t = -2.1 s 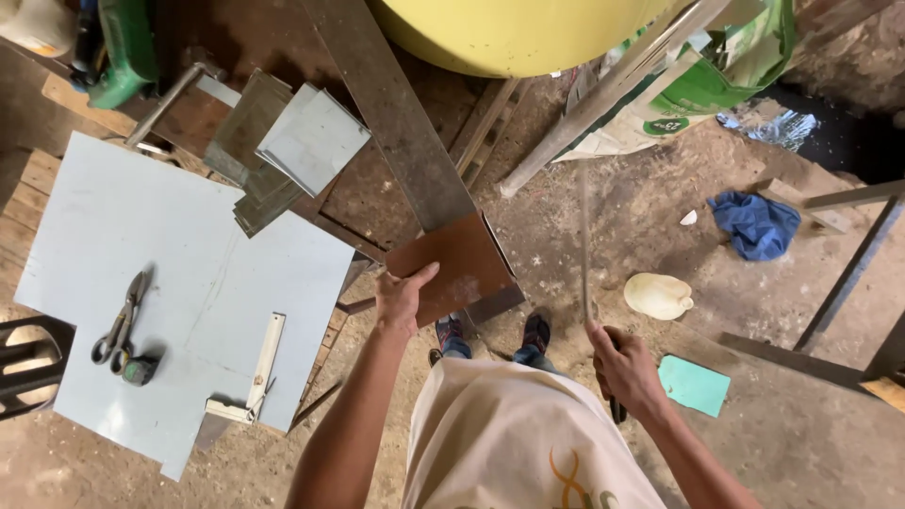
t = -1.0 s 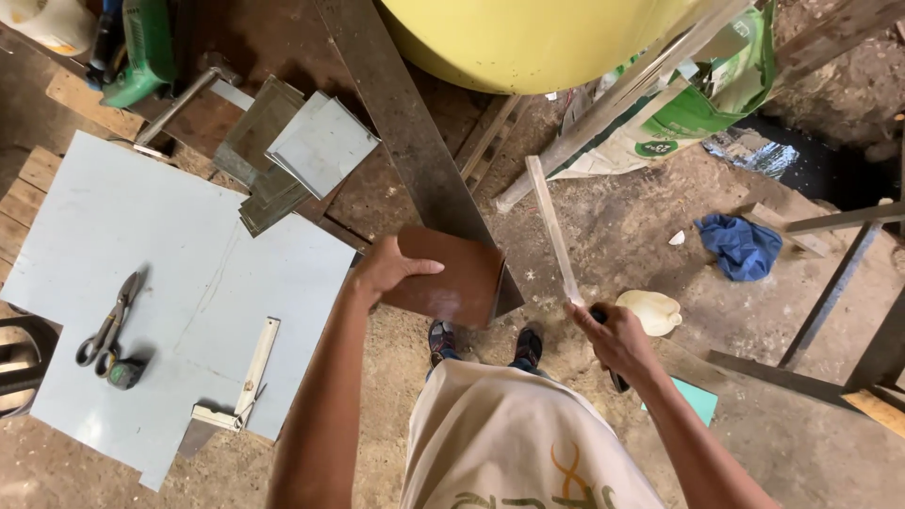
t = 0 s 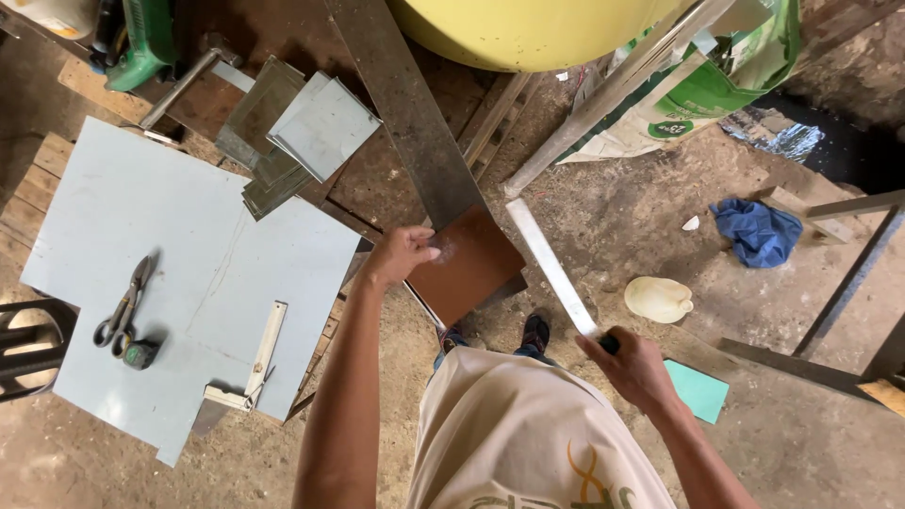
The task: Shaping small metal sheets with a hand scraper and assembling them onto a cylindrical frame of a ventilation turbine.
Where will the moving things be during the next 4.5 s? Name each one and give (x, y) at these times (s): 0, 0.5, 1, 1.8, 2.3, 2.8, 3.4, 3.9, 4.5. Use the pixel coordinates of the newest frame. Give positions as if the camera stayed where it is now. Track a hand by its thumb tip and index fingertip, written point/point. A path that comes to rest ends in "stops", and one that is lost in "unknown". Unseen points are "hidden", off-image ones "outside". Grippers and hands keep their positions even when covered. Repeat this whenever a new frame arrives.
flat steel hand scraper with dark handle: (563, 290) (524, 195) (525, 192) (523, 189) (539, 268) (545, 297) (551, 278) (581, 290) (544, 306)
left hand: (437, 252)/(432, 233) (440, 242)/(427, 228) (440, 242)/(429, 234) (502, 285)/(477, 213) stops
right hand: (585, 341)/(609, 359) (514, 253)/(531, 254) (510, 250)/(526, 249) (510, 246)/(526, 245) (550, 313)/(564, 324) (568, 325)/(571, 353) (563, 319)/(566, 332) (592, 321)/(595, 350) (562, 330)/(581, 363)

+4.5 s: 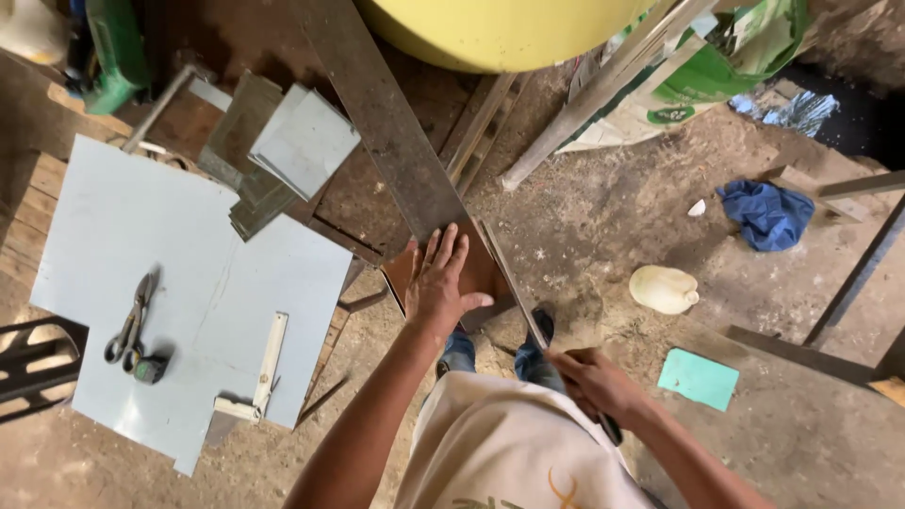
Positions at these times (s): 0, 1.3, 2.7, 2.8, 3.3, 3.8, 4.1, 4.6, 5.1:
flat steel hand scraper with dark handle: (534, 325) (520, 323) (597, 270) (539, 297) (537, 313) (548, 300) (529, 301) (532, 293) (531, 285)
left hand: (489, 304)/(463, 234) (395, 303)/(439, 283) (434, 277)/(423, 269) (431, 276)/(423, 283) (432, 274)/(422, 260) stops
right hand: (552, 351)/(573, 384) (544, 362)/(574, 384) (596, 319)/(592, 342) (558, 344)/(563, 364) (553, 346)/(560, 371) (557, 343)/(573, 368) (540, 349)/(561, 363) (541, 342)/(560, 351) (539, 341)/(557, 349)

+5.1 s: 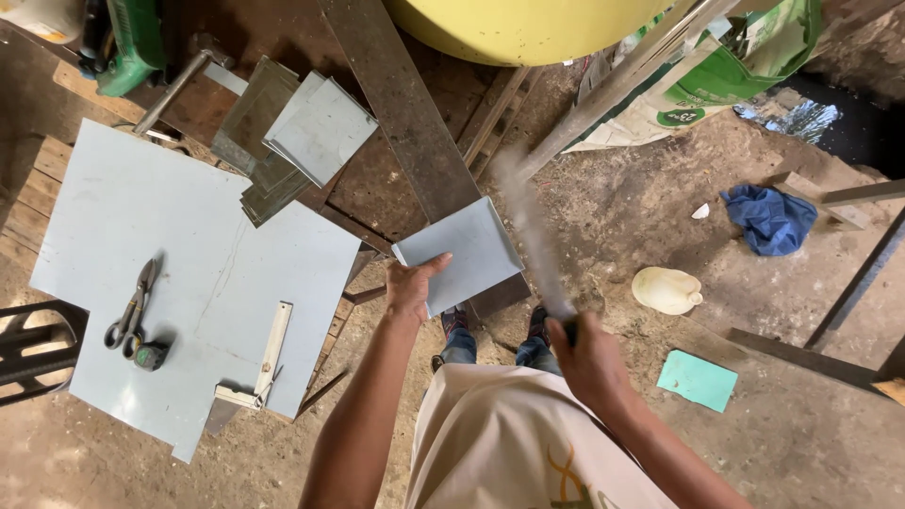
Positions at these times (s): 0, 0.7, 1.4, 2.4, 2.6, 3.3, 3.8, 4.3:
flat steel hand scraper with dark handle: (546, 271) (570, 287) (549, 309) (601, 277) (555, 314) (570, 324) (557, 297) (540, 255)
small metal sheet, brown on one side and pale blue on the other: (458, 256) (458, 255) (458, 257) (458, 257) (457, 258) (455, 259) (459, 261) (393, 218)
left hand: (448, 258)/(437, 252) (446, 258)/(438, 259) (448, 259)/(441, 256) (448, 260)/(437, 250) (447, 261)/(433, 245) (443, 262)/(437, 262) (452, 261)/(437, 254) (369, 224)/(382, 210)
right hand: (553, 326)/(571, 335) (588, 321)/(583, 341) (565, 337)/(576, 365) (603, 318)/(591, 334) (576, 343)/(594, 370) (589, 356)/(600, 372) (571, 326)/(591, 348) (546, 289)/(559, 321)

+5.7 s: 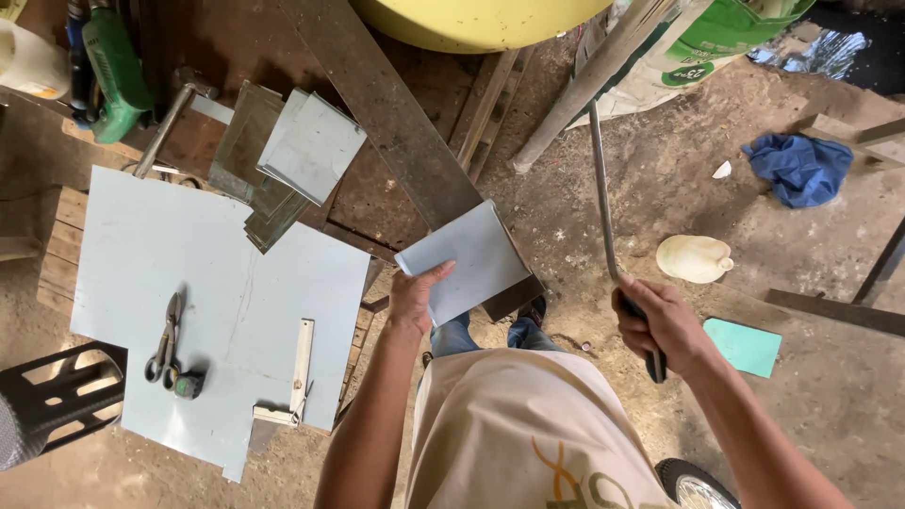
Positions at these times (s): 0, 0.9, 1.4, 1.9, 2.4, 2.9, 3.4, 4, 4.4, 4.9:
flat steel hand scraper with dark handle: (608, 247) (565, 294) (600, 260) (588, 272) (561, 253) (527, 249) (531, 243) (318, 387) outside outside
small metal sheet, brown on one side and pale blue on the other: (465, 263) (465, 265) (466, 268) (448, 257) (314, 161) hidden hidden hidden hidden hidden
stack of small pale blue metal sheets: (311, 146) (311, 146) (311, 146) (311, 146) (311, 146) (320, 139) (284, 174) outside outside outside
left hand: (452, 266)/(444, 252) (451, 266)/(439, 248) (453, 270)/(438, 245) (433, 262)/(423, 243) (308, 168)/(280, 185) (311, 154)/(306, 175) (283, 187)/(268, 185) outside outside outside
right hand: (627, 278)/(623, 311) (591, 323)/(601, 348) (612, 302)/(604, 314) (599, 302)/(613, 333) (563, 299)/(567, 328) (531, 304)/(531, 329) (551, 302)/(560, 308) (350, 414)/(376, 400) outside outside

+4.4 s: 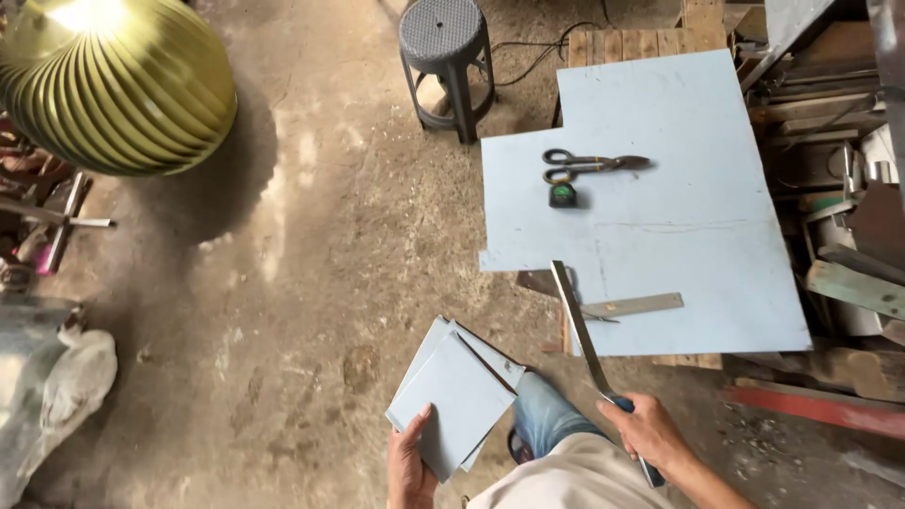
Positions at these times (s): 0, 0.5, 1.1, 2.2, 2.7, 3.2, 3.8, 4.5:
flat steel hand scraper with dark handle: (591, 361) (421, 181) outside outside outside outside outside outside
stack of small pale blue metal sheets: (454, 399) (313, 176) outside outside outside outside outside outside
left hand: (424, 409)/(422, 394) (295, 188)/(308, 195) outside outside outside outside outside outside
right hand: (601, 405)/(613, 424) (418, 202)/(424, 221) outside/(323, 10) outside outside outside outside outside

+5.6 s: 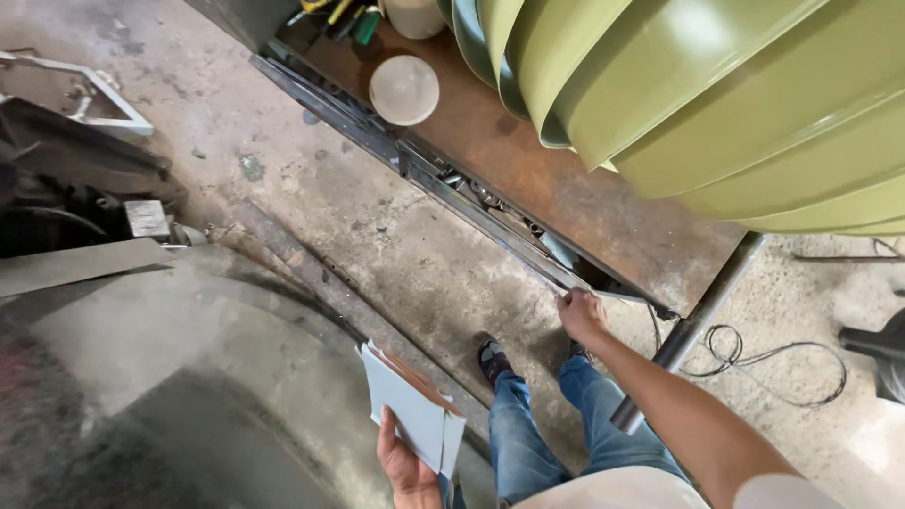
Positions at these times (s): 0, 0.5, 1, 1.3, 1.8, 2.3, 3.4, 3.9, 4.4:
flat steel hand scraper with dark handle: (447, 492) (502, 447) (560, 400) (657, 360) (700, 259) hidden (744, 222) stops
small metal sheet, brown on one side and pale blue on the other: hidden hidden hidden hidden hidden hidden (714, 371) (688, 401) (689, 403)
stack of small pale blue metal sheets: (413, 409) (434, 439) (596, 322) (682, 289) (626, 286) (637, 263) (650, 250) stops
grey metal tool drawer: (424, 181) (415, 167) (443, 171) stops
left hand: (384, 412)/(404, 385) (401, 440)/(409, 424) (562, 311)/(560, 302) (649, 274)/(637, 267) (606, 259)/(597, 256) (616, 212)/(601, 203) (662, 338)/(666, 331) (641, 357)/(644, 338) (659, 337)/(645, 341)
right hand: (555, 298)/(562, 303) (593, 256)/(603, 254) (584, 438)/(562, 426) (684, 403)/(664, 414) (740, 294)/(737, 297) (693, 273)/(702, 273) (812, 381)/(717, 382) (717, 421)/(711, 407) (716, 413)/(734, 411)

